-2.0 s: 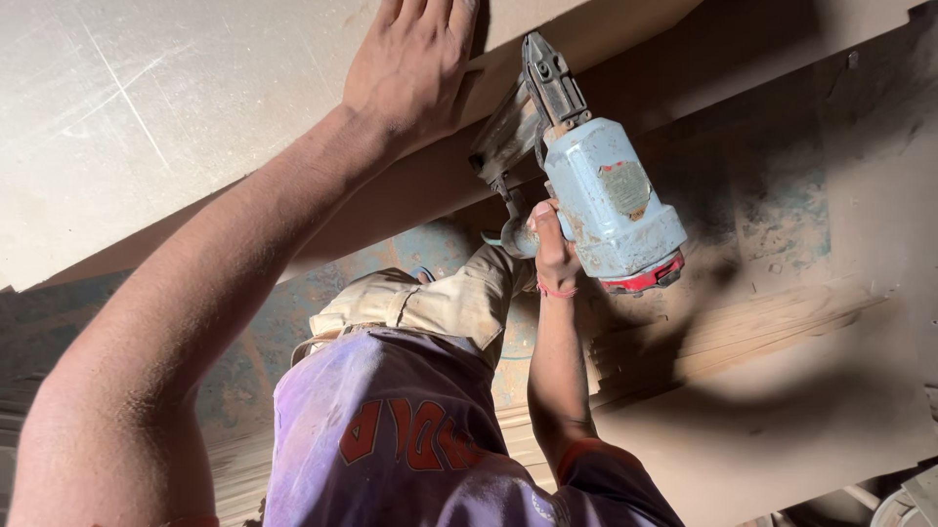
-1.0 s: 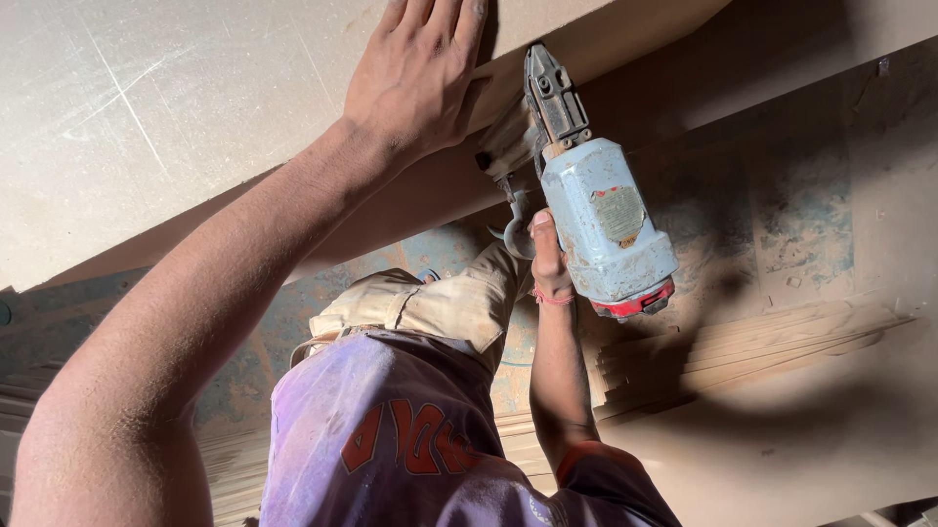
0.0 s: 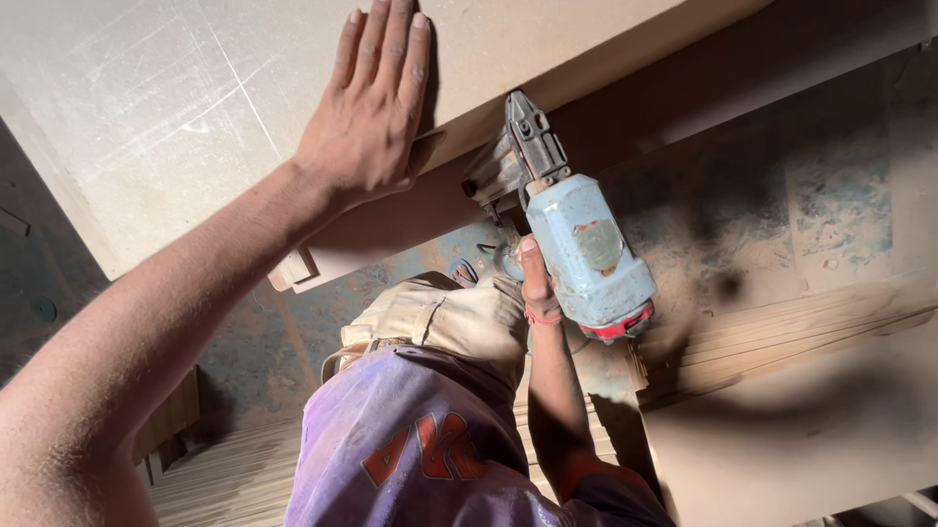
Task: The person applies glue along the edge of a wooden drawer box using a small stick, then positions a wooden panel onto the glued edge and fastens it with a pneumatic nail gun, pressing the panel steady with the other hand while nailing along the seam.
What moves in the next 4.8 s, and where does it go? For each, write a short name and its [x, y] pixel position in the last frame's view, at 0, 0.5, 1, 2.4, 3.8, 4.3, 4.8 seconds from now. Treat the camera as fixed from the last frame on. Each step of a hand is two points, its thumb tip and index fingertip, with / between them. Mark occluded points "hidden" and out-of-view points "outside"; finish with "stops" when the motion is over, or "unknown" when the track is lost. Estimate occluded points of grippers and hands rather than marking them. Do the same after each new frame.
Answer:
light blue pneumatic nail gun: [569, 224] [576, 226] [521, 249] [514, 271] [631, 185] [580, 164] [574, 166]
left hand: [436, 122]/[412, 20] [450, 121]/[442, 29] [370, 179]/[413, 105] [391, 210]/[404, 98] [374, 165]/[351, 117] [384, 165]/[358, 117] [389, 160]/[360, 116]
right hand: [533, 244]/[524, 250] [548, 249]/[537, 249] [497, 267]/[489, 265] [489, 271]/[492, 263] [641, 260]/[661, 245] [587, 200]/[600, 243] [580, 197]/[588, 228]

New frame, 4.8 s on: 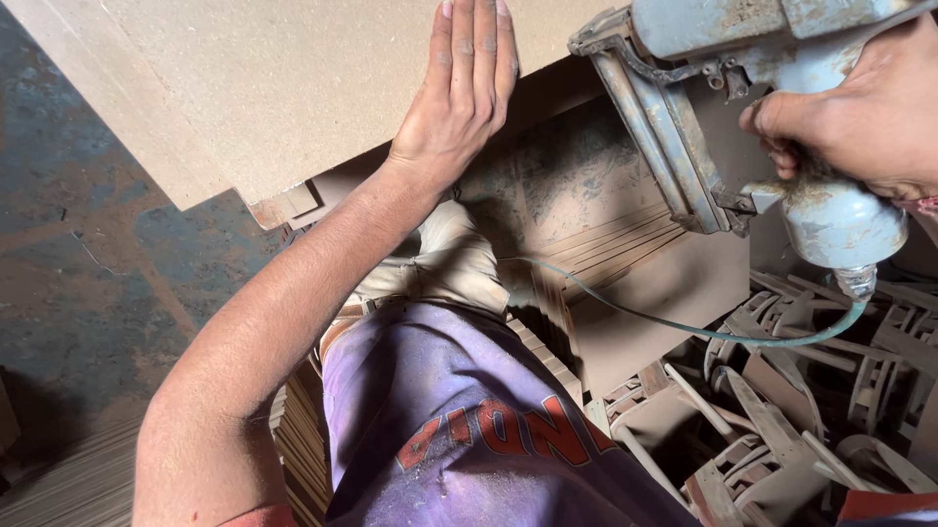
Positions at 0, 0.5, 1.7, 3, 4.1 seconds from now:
light blue pneumatic nail gun: [759, 81] [755, 82] [674, 142] [662, 155] [536, 188]
left hand: [485, 65]/[490, 12] [481, 65]/[488, 13] [391, 105]/[374, 50] [362, 130]/[375, 57] [325, 159]/[302, 98]
right hand: [762, 105]/[761, 128] [748, 110]/[766, 146] [664, 177]/[672, 202] [664, 191]/[661, 211] [542, 236]/[539, 200]

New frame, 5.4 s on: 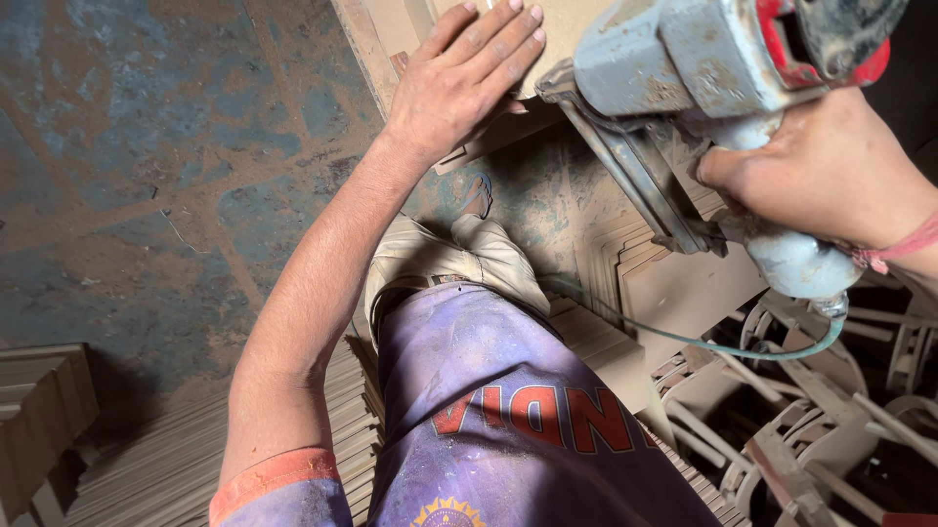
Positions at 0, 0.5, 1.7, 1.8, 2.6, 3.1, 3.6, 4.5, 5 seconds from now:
light blue pneumatic nail gun: [703, 102] [630, 181] [517, 191] [514, 190] [551, 154] [541, 165] [602, 126] [591, 132] [642, 99]
left hand: [508, 87]/[531, 34] [496, 138]/[500, 26] [485, 85]/[490, 21] [480, 85]/[483, 21] [486, 57]/[487, 9] [482, 61]/[481, 9] [533, 31]/outside [529, 30]/outside outside
right hand: [704, 175]/[699, 143] [598, 232]/[611, 216] [495, 198]/[498, 204] [490, 198]/[494, 202] [525, 164]/[538, 155] [524, 161]/[528, 163] [584, 130]/[585, 124] [571, 139]/[578, 129] [620, 110]/[619, 109]

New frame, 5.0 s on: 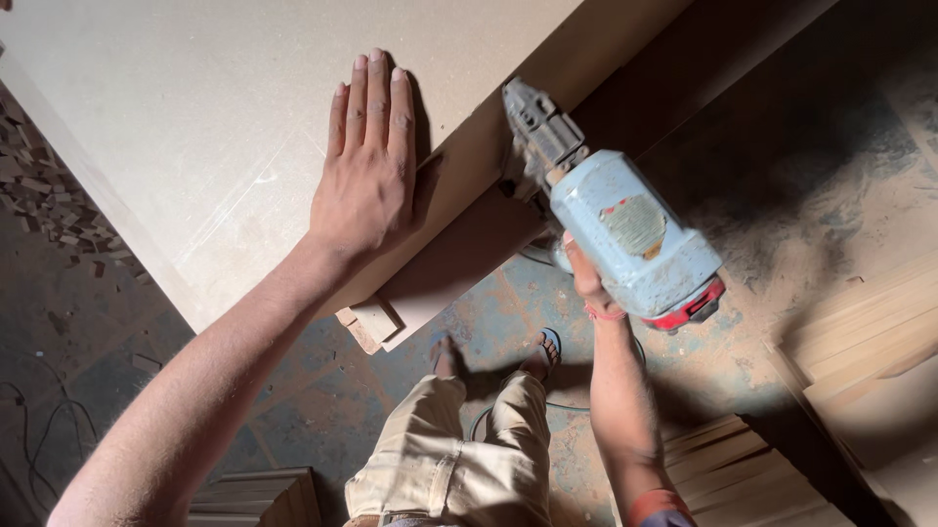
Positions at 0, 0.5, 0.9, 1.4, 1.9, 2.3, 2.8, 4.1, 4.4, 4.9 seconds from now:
light blue pneumatic nail gun: [605, 209] [586, 229] [608, 215] [775, 64] [796, 52] [809, 52] [795, 70] outside outside outside
left hand: [428, 153]/[390, 75] [434, 169]/[386, 78] [428, 167]/[375, 77] [552, 35]/outside [573, 21]/outside [582, 17]/outside [574, 30]/outside [460, 146]/[436, 110] [474, 149]/[452, 116] [459, 161]/[439, 124]
right hand: [578, 233]/[575, 233] [566, 251]/[564, 249] [586, 239]/[583, 237] [718, 105]/[707, 111] [761, 70]/[764, 64] [763, 66]/[772, 53] [755, 83]/[761, 64] outside outside outside

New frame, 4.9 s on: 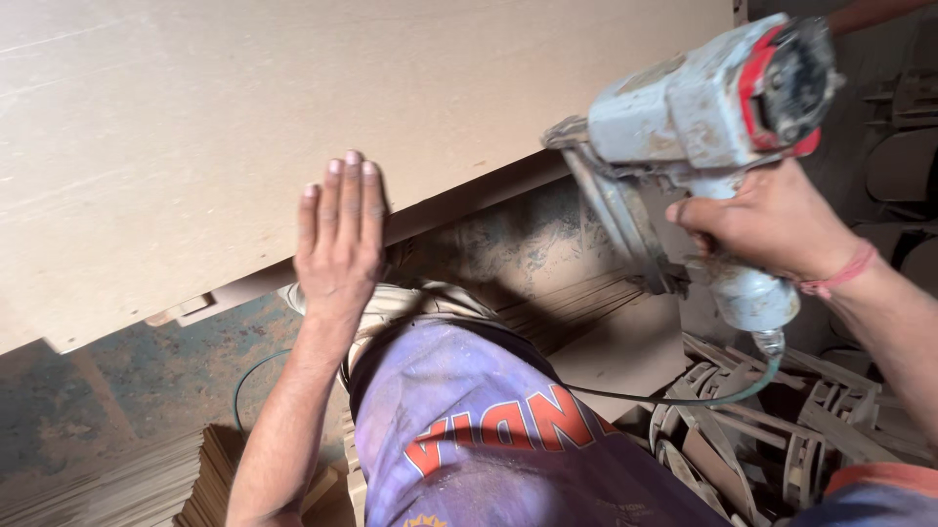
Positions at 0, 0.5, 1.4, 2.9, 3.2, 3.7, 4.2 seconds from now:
light blue pneumatic nail gun: [692, 149] [645, 178] [580, 226] [240, 466] [112, 399] outside outside
left hand: [363, 199]/[359, 164] [349, 243]/[312, 198] [186, 303]/[118, 265] [106, 322]/[139, 211] outside outside outside
right hand: [678, 210]/[666, 179] [630, 239]/[635, 239] [573, 287]/[585, 285] [211, 493]/[220, 497] [85, 433]/[101, 427] outside outside

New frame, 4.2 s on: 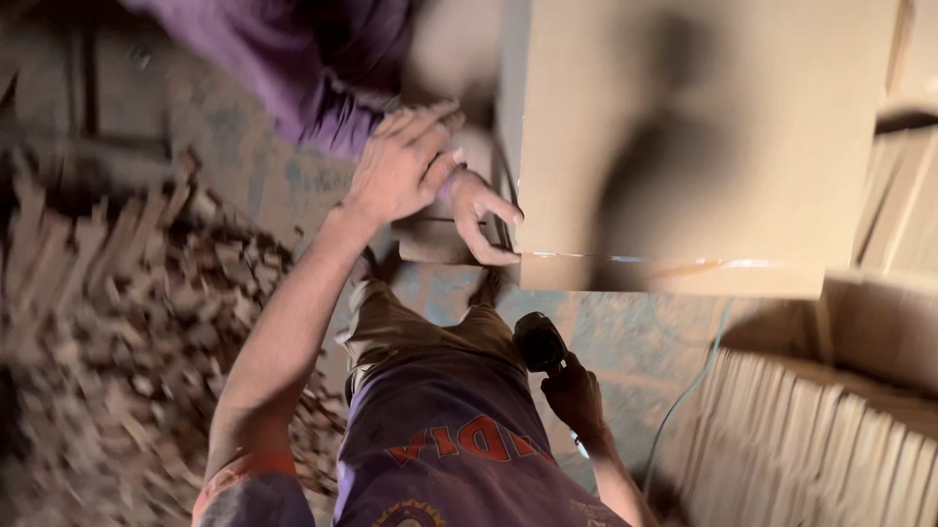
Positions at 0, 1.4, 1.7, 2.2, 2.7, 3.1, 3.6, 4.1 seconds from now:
light blue pneumatic nail gun: [542, 348] [422, 174] [417, 172] [429, 187] stops
left hand: [453, 156]/[448, 127] outside outside [450, 61]/[464, 55] [545, 152]/[547, 146] [525, 113]/[529, 103] outside outside
right hand: [553, 377]/[558, 355] [374, 154]/[439, 167] [378, 147]/[432, 168] [508, 285]/[563, 293] [488, 279]/[534, 278] [482, 263]/[510, 271] [469, 241]/[483, 252] [471, 244]/[481, 250]

